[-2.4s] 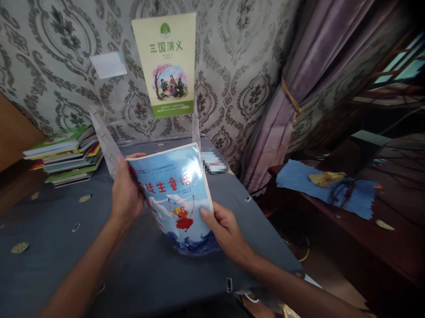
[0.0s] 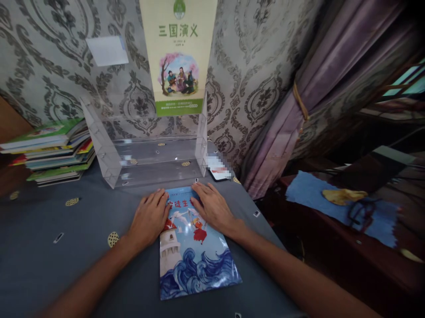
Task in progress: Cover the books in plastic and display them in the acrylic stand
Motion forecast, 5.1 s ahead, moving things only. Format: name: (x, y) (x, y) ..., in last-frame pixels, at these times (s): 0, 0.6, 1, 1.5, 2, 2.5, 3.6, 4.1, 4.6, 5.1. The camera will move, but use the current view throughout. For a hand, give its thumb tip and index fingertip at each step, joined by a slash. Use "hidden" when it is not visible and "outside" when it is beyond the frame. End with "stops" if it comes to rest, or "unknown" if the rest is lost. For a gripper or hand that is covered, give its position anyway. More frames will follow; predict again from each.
blue illustrated fairy tale book: (193, 238) (192, 237) (192, 237) (193, 238) (192, 237) (192, 238) (186, 234) (173, 238) stops
left hand: (168, 204)/(168, 195) (211, 233)/(213, 212) (219, 240)/(219, 216) (222, 261)/(226, 233) (225, 289)/(235, 264) (226, 315)/(238, 277) (194, 296)/(217, 284) (206, 228)/(198, 215) (206, 211)/(199, 205) (205, 209)/(199, 207)
right hand: (193, 197)/(189, 188) (201, 186)/(194, 185) (199, 189)/(193, 187) (199, 191)/(191, 187) (199, 192)/(191, 187) (199, 192)/(191, 188) (194, 197)/(189, 190) (207, 187)/(199, 186) (212, 187)/(204, 185) (213, 186)/(205, 185)

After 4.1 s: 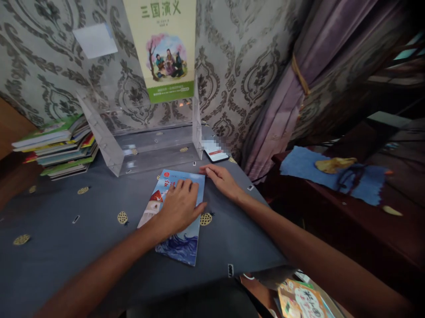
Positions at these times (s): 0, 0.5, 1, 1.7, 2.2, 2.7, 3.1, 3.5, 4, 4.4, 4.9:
blue illustrated fairy tale book: (175, 212) (176, 213) (175, 213) (173, 213) (166, 213) (165, 214) (166, 214) (167, 214) (167, 209) stops
left hand: (204, 202)/(197, 192) (204, 188)/(198, 184) (203, 186)/(197, 186) (203, 191)/(200, 188) (194, 191)/(192, 192) (194, 189)/(192, 192) (194, 190)/(191, 194) (192, 202)/(193, 196) (184, 263)/(188, 217) (191, 245)/(191, 226) (190, 240)/(191, 227)
right hand: (204, 168)/(197, 168) (209, 167)/(202, 167) (210, 166)/(203, 166) (210, 167)/(202, 166) (210, 168)/(202, 167) (212, 166)/(203, 165) (211, 168)/(202, 165) (203, 178)/(198, 181) (183, 178)/(180, 174) (183, 182)/(177, 174) (181, 197)/(177, 184)

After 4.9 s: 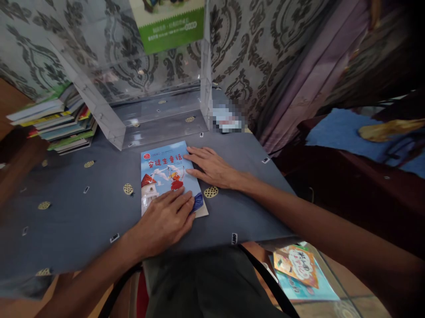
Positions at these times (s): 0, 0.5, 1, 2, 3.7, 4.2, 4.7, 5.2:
blue illustrated fairy tale book: (171, 179) (170, 179) (170, 181) (174, 186) (179, 182) (171, 183) stops
left hand: (194, 212)/(195, 200) (196, 215)/(196, 200) (195, 214)/(195, 199) (184, 155)/(188, 150) (183, 164)/(184, 157) (185, 165)/(189, 154) (197, 194)/(197, 171) (201, 212)/(201, 187)
right hand: (186, 171)/(182, 158) (196, 211)/(184, 167) (197, 207)/(185, 168) (187, 154)/(177, 138) unknown

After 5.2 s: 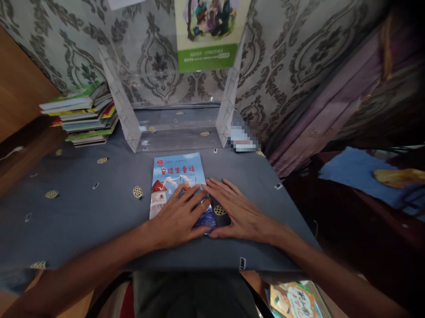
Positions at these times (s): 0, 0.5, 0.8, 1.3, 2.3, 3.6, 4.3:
blue illustrated fairy tale book: (181, 192) (180, 193) (181, 193) (181, 193) (190, 187) (185, 161) (188, 159)
left hand: (209, 229)/(212, 203) (200, 228)/(204, 208) (182, 208)/(187, 192) (165, 180)/(162, 164) (173, 146)/(180, 155) (167, 169)/(162, 166) (169, 166)/(167, 154)
right hand: (208, 237)/(201, 186) (208, 228)/(199, 191) (185, 208)/(184, 183) (178, 185)/(184, 166) (199, 163)/(202, 152) (221, 165)/(218, 172) (220, 160)/(212, 160)

